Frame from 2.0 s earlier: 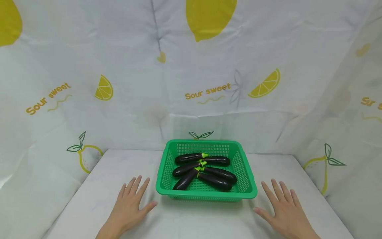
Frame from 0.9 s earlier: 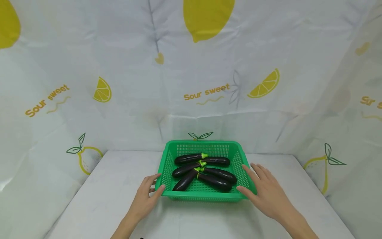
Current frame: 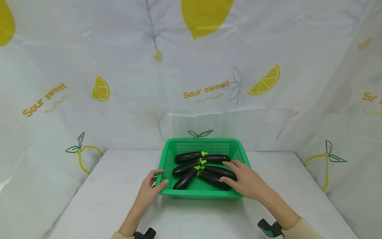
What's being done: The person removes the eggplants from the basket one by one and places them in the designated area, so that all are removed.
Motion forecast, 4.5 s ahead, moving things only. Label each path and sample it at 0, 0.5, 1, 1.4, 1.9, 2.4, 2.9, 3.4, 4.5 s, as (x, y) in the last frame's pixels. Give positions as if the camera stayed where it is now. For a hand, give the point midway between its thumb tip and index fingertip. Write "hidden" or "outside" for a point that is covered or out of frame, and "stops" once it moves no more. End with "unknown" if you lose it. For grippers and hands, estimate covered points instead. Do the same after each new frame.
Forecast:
dark purple eggplant: (214, 181) (214, 181) (211, 179) (211, 179) (211, 178) (212, 175) (216, 171) (227, 166) (260, 161)
right hand: (227, 171) (222, 174) (217, 177) (217, 181) (218, 180) (220, 172) (226, 167) (238, 167) (276, 160)

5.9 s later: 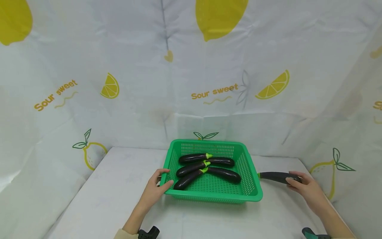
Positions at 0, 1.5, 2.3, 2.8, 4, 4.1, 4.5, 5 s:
right hand: (292, 177) (296, 177) (286, 169) (277, 163) (247, 162) (245, 162) (236, 165) (229, 170)

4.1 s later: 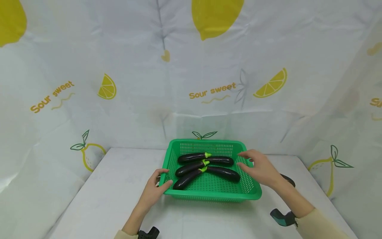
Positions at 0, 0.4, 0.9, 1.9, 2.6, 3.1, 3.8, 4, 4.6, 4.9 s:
dark purple eggplant: (223, 173) (223, 173) (223, 173) (220, 172) (220, 171) (221, 169) (235, 167) (240, 166) (258, 167) (269, 167)
right hand: (243, 161) (234, 164) (228, 169) (226, 175) (227, 174) (229, 169) (243, 164) (249, 164) (271, 164) (284, 166)

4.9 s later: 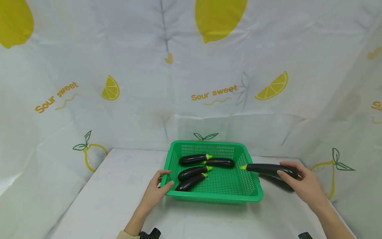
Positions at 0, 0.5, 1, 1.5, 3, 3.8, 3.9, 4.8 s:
dark purple eggplant: (270, 169) (284, 172) (283, 181) (280, 184) (276, 190) (280, 191) stops
right hand: (285, 168) (298, 172) (298, 182) (293, 184) (290, 191) (276, 176) (272, 174) (245, 159)

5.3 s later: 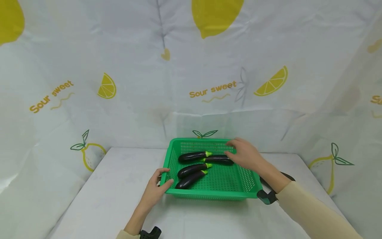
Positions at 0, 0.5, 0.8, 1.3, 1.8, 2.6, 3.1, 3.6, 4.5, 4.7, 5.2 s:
dark purple eggplant: (218, 159) (218, 159) (218, 159) (218, 159) (216, 160) (216, 158) (220, 154) (225, 149) (250, 155) (258, 159) (281, 167)
right hand: (230, 150) (224, 146) (223, 147) (224, 152) (224, 159) (226, 156) (229, 150) (234, 145) (261, 152) (270, 156) (296, 167)

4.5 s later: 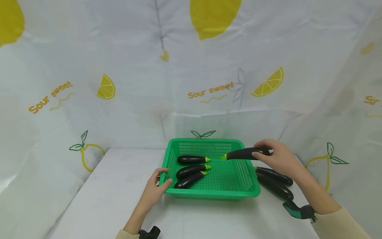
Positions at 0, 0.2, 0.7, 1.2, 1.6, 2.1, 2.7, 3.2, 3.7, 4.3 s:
dark purple eggplant: (247, 153) (255, 157) (277, 165) (284, 177) (279, 188) (279, 190) (276, 191) (276, 192) (289, 194) (289, 194)
right hand: (259, 152) (267, 156) (292, 166) (299, 180) (291, 190) (291, 190) (290, 191) (291, 190) (274, 180) (256, 178)

